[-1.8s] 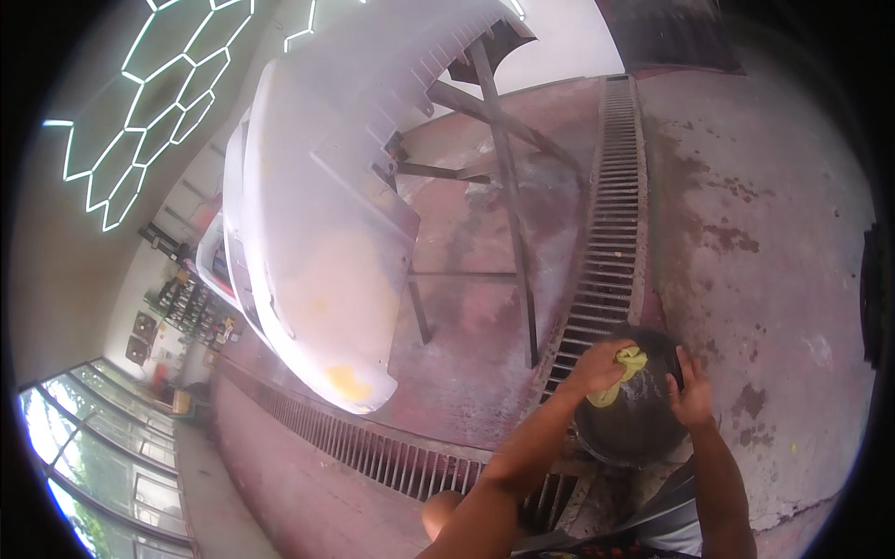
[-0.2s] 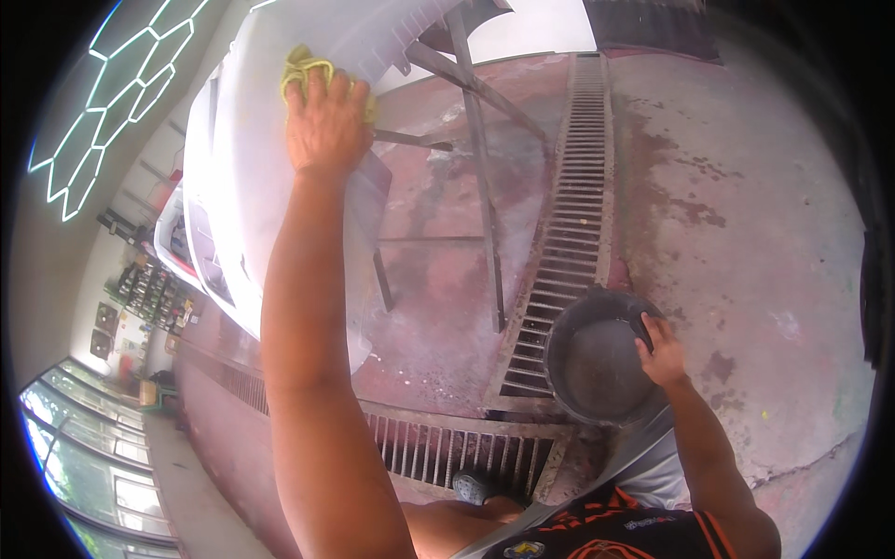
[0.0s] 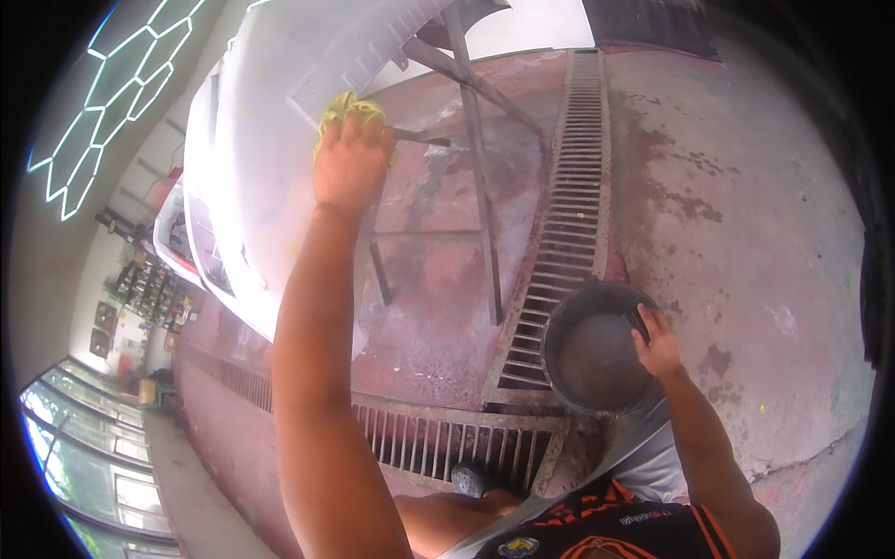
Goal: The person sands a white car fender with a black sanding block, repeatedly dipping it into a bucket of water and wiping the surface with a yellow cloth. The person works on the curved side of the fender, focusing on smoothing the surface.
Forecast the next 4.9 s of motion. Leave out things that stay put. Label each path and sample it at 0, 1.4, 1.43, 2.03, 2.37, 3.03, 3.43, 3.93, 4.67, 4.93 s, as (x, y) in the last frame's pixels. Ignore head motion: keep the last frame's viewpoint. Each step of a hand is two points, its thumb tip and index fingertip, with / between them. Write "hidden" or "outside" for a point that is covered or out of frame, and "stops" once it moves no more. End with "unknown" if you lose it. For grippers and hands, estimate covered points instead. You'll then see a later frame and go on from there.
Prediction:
yellow cloth: (351, 120) (367, 263) (367, 263) (386, 284) (411, 348) (400, 374) (396, 348) (394, 361) stops
black sanding block: (639, 324) (633, 326) (633, 326) (633, 327) (626, 335) (579, 299) (536, 268) (337, 284) (345, 281) (343, 278)
left hand: (375, 158)/(384, 138) (372, 264)/(282, 238) (373, 266)/(285, 241) (383, 281)/(295, 261) (416, 349)/(342, 316) (363, 369)/(380, 350) (324, 363)/(348, 325) stops
right hand: (636, 333)/(642, 305) (633, 336)/(635, 308) (633, 336)/(635, 308) (633, 336)/(635, 308) (627, 342)/(626, 322) (612, 344)/(616, 329) (525, 280)/(535, 247) (347, 299)/(324, 269) stops

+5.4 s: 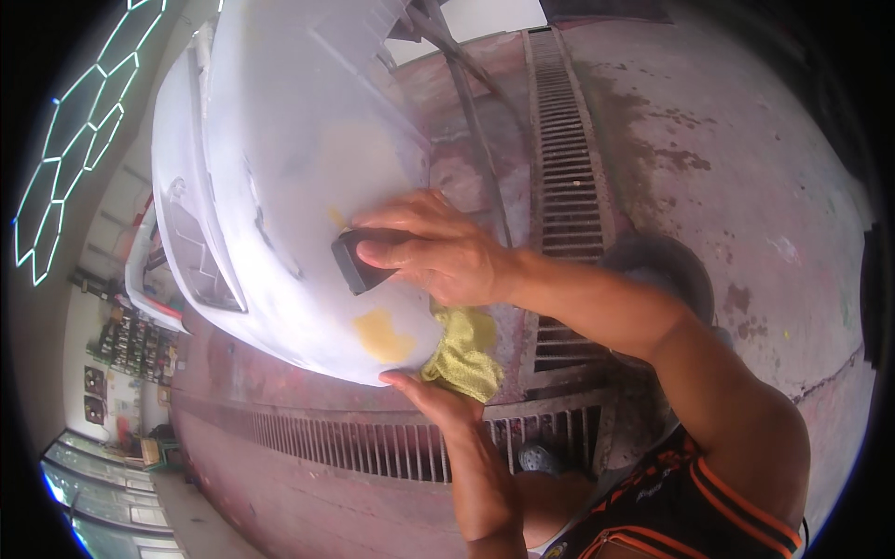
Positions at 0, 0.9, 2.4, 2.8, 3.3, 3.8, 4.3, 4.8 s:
yellow cloth: (466, 355) (508, 360) (527, 368) (519, 367) (508, 381) (485, 370) (463, 374) (461, 371)
black sanding block: (364, 259) (501, 304) (505, 316) (501, 317) (505, 339) (484, 303) (403, 252) (379, 239)
left hand: (375, 376)/(390, 326) (443, 336)/(490, 322) (486, 334)/(508, 319) (489, 338)/(506, 330) (512, 354)/(496, 333) (424, 372)/(451, 333) (387, 373)/(403, 333) (387, 372)/(401, 333)
right hand: (396, 290)/(361, 266) (520, 324)/(493, 302) (521, 337)/(494, 313) (524, 339)/(490, 315) (520, 358)/(490, 337) (482, 333)/(460, 291) (403, 283)/(390, 241) (386, 280)/(374, 224)

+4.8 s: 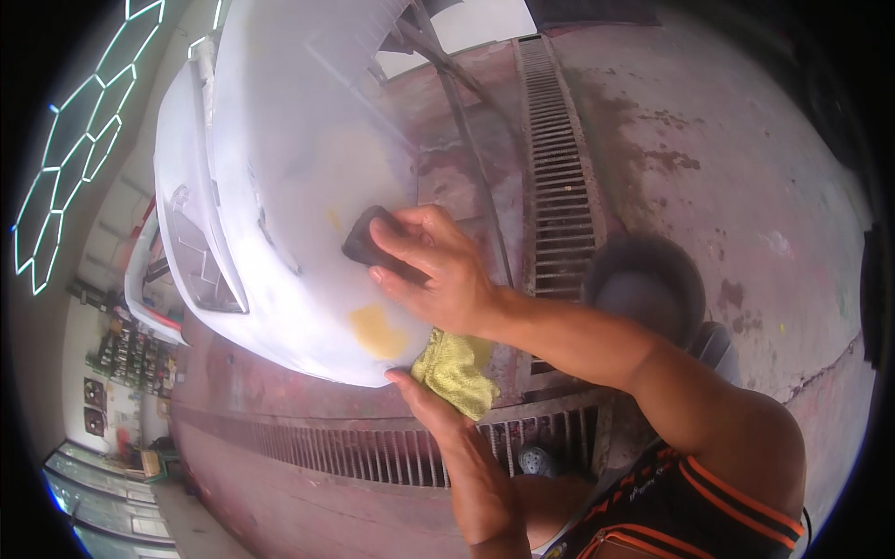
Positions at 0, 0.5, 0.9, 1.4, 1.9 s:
black sanding block: (373, 240) (378, 240) (381, 248) (368, 233) (396, 250)
right hand: (380, 280)/(369, 226) (386, 280)/(373, 228) (386, 283)/(369, 234) (384, 280)/(369, 229) (400, 282)/(390, 238)

